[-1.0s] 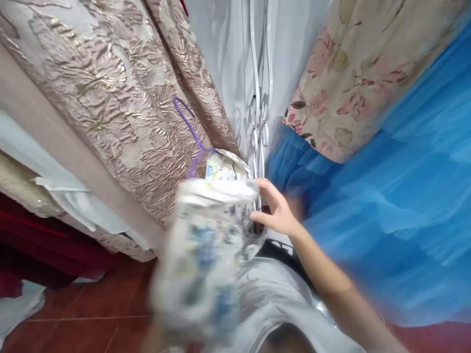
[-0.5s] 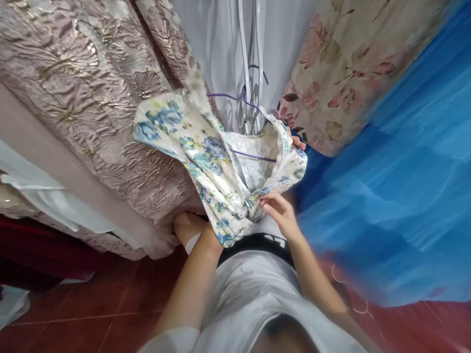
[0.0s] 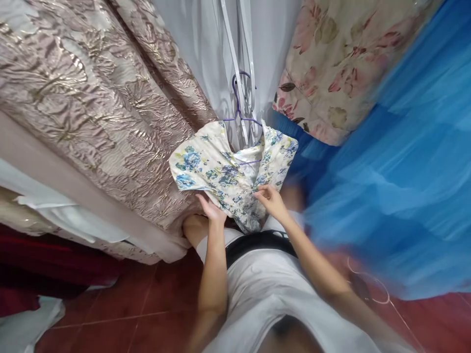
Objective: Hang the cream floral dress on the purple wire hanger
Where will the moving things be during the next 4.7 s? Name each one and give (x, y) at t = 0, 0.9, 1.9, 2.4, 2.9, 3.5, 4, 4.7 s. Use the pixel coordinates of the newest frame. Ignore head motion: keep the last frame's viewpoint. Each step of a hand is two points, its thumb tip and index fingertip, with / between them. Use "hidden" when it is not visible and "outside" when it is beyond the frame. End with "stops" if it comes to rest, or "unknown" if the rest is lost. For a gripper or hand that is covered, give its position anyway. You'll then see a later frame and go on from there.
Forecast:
cream floral dress: (234, 176) (247, 173) (248, 171) (247, 170) (244, 170) (246, 177) (247, 173) (255, 190)
left hand: (216, 190)/(221, 182) (248, 211)/(247, 206) (251, 211)/(254, 216) (269, 213)/(272, 214) (259, 202)/(259, 200) (241, 146)/(243, 141) (213, 117)/(211, 118) (224, 179)/(226, 180)
right hand: (255, 193)/(257, 190) (244, 208)/(246, 211) (251, 209)/(253, 216) (246, 149)/(249, 159) (243, 135)/(247, 148) (240, 141)/(243, 154) (246, 165)/(251, 172) (249, 209)/(251, 206)

